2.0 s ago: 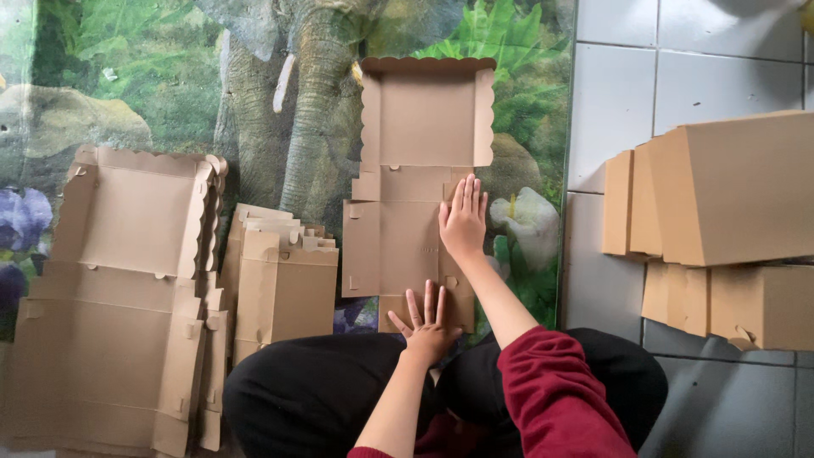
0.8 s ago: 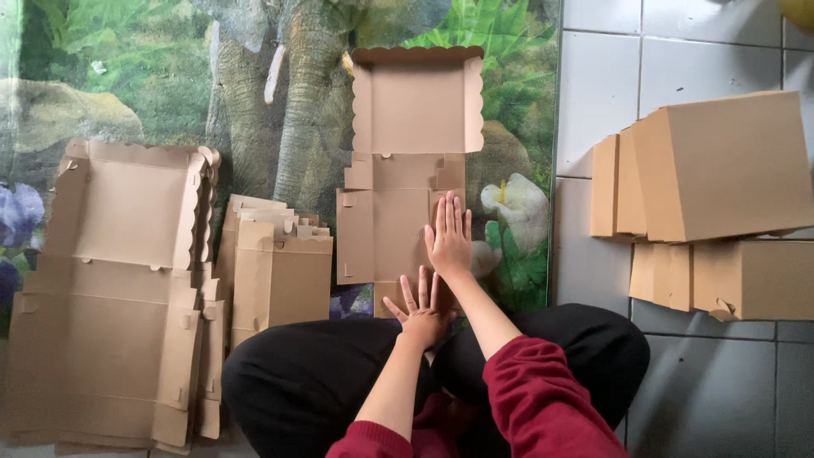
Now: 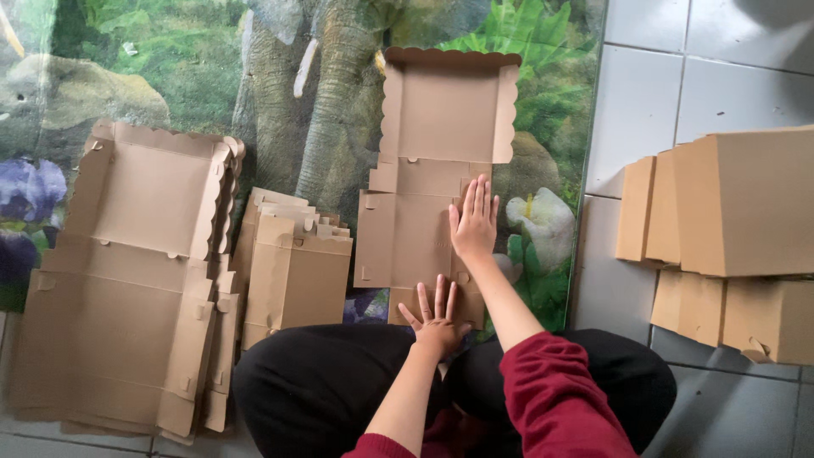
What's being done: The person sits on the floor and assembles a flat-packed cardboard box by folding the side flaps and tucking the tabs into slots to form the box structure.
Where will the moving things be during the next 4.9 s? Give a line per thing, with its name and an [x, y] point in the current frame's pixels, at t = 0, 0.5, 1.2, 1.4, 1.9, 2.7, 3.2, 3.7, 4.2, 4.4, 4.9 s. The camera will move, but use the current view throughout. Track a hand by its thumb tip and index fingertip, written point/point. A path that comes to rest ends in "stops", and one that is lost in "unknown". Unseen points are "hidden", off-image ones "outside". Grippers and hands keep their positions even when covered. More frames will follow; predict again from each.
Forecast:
brown cardboard box with scalloped lid: [435, 191] [434, 188] [432, 191] [434, 193] [431, 188] [427, 187] [428, 190] [428, 192] [452, 202] stops
left hand: [472, 324]/[453, 285] [469, 323]/[451, 283] [472, 329]/[451, 290] [473, 329]/[451, 289] [469, 326]/[451, 285] [469, 324]/[450, 282] [471, 327]/[448, 288] [463, 336]/[449, 299] [458, 348]/[456, 307] [445, 341]/[452, 322] [376, 262]/[356, 255]
right hand: [452, 206]/[473, 181] [454, 182]/[473, 158] [447, 247]/[460, 223] [445, 239]/[461, 214] [446, 224]/[461, 200] [446, 193]/[467, 167] [433, 242]/[459, 214] [423, 286]/[448, 257] [433, 306]/[460, 282] [441, 302]/[459, 278] [440, 321]/[458, 286]

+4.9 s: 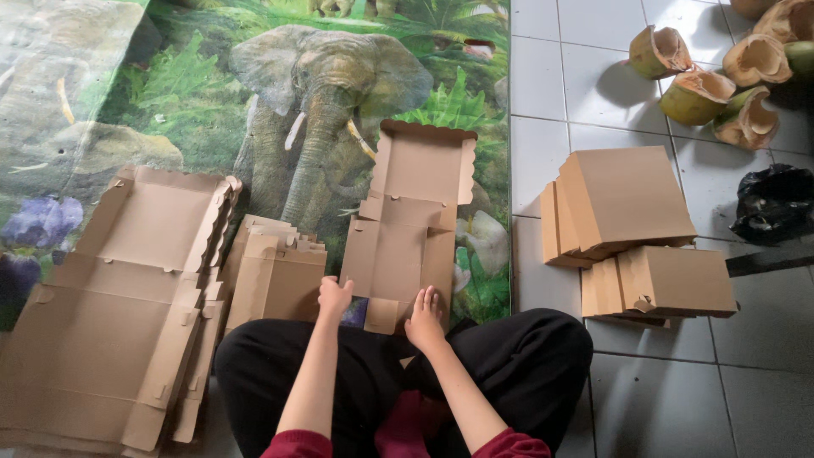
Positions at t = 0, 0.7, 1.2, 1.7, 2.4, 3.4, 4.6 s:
left hand: [353, 282]/[335, 279] [398, 318]/[388, 284] [395, 326]/[389, 300] [399, 323]/[388, 300] [398, 324]/[388, 301] [420, 347]/[395, 318] [417, 336]/[393, 307]
right hand: [409, 322]/[423, 292] [405, 319]/[423, 288] [395, 305]/[377, 280] [393, 285]/[375, 252] [385, 259]/[374, 228] [378, 303]/[372, 269] [384, 263]/[376, 235]

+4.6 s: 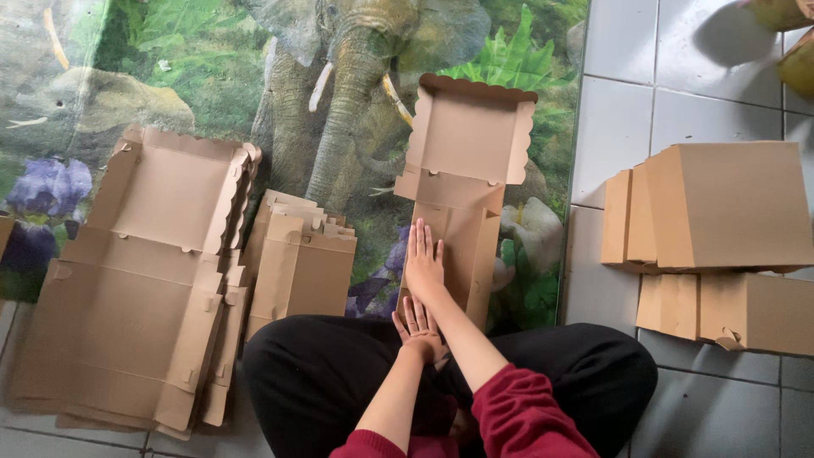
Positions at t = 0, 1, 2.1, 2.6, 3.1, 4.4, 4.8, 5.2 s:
right hand: [420, 260]/[412, 227] [413, 230]/[397, 197] [426, 208]/[424, 176] [425, 206]/[424, 174] [429, 255]/[414, 224] [426, 256]/[406, 223] [420, 229]/[416, 196] [431, 213]/[423, 174]

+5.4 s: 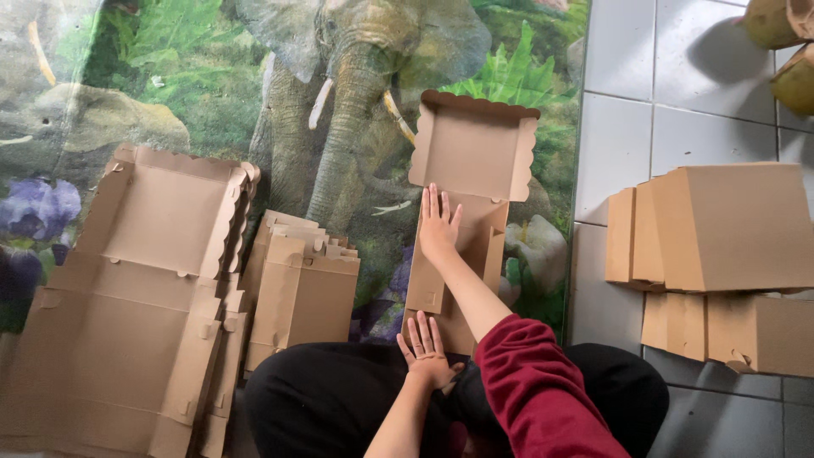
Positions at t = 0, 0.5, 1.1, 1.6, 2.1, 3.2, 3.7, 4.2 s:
brown cardboard box with scalloped lid: [462, 220] [461, 221] [465, 232] [475, 243] [482, 253] [474, 250] stops
left hand: [464, 366]/[430, 320] [461, 364]/[429, 326] [446, 333]/[432, 311] [424, 333]/[411, 313] [433, 325]/[429, 318] [431, 326]/[433, 325] [435, 333]/[432, 338] [442, 331]/[436, 329]
right hand: [433, 225]/[427, 189] [421, 287]/[416, 257] [453, 356]/[431, 351] [457, 370]/[458, 335] [449, 404]/[447, 346] [460, 347]/[464, 345] [456, 342]/[456, 339] [464, 335]/[463, 330]

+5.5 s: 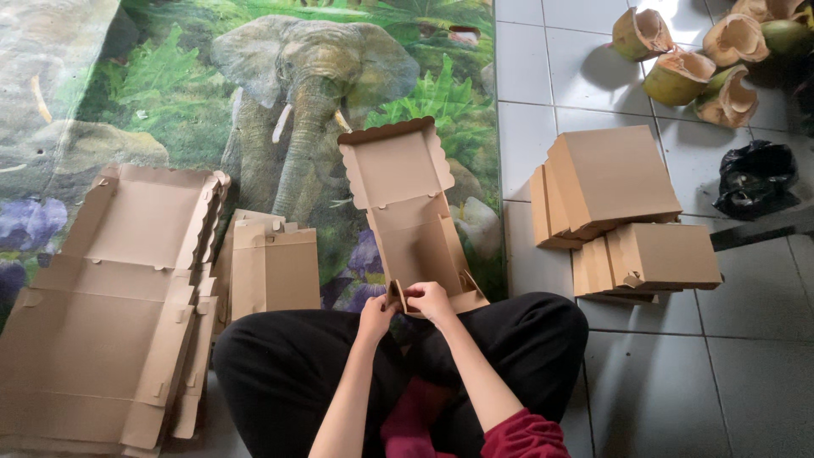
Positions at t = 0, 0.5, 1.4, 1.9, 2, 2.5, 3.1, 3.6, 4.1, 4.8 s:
brown cardboard box with scalloped lid: [411, 218] [412, 216] [413, 215] [413, 214] [413, 215] [412, 210] [388, 210] stops
left hand: [400, 304]/[394, 301] [407, 300]/[401, 298] [407, 296]/[405, 299] [385, 286]/[395, 292] [380, 285]/[391, 291] [391, 285]/[395, 288] [356, 284]/[348, 279] [423, 315]/[413, 307] [419, 320]/[413, 315] [414, 314]/[409, 316]
right hand: [402, 303]/[398, 293] [402, 302]/[400, 293] [418, 298]/[408, 290] [397, 299]/[408, 297] [396, 309]/[408, 298] [404, 293]/[408, 296] [408, 264]/[414, 254] [423, 282]/[421, 277] [398, 291]/[422, 293] [438, 266]/[435, 269]

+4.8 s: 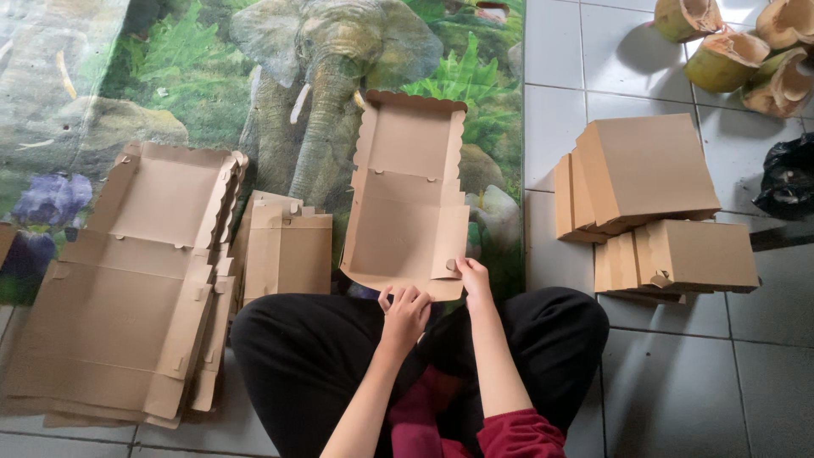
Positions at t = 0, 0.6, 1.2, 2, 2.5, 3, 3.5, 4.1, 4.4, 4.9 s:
left hand: [429, 305]/[425, 306] [414, 288]/[414, 286] [413, 289]/[413, 287] [418, 287]/[418, 290] [422, 286]/[423, 285] [414, 286]/[413, 280] [406, 289]/[406, 288] [411, 293]/[409, 292] [414, 292]/[409, 297] [417, 294]/[417, 295]
right hand: [456, 257]/[453, 259] [425, 272]/[429, 277] [418, 284]/[422, 285] [420, 282]/[422, 283] [424, 281]/[424, 283] [417, 290]/[421, 288] [417, 291]/[424, 288] [411, 284]/[425, 294] [424, 284]/[431, 292] [421, 295]/[425, 302]

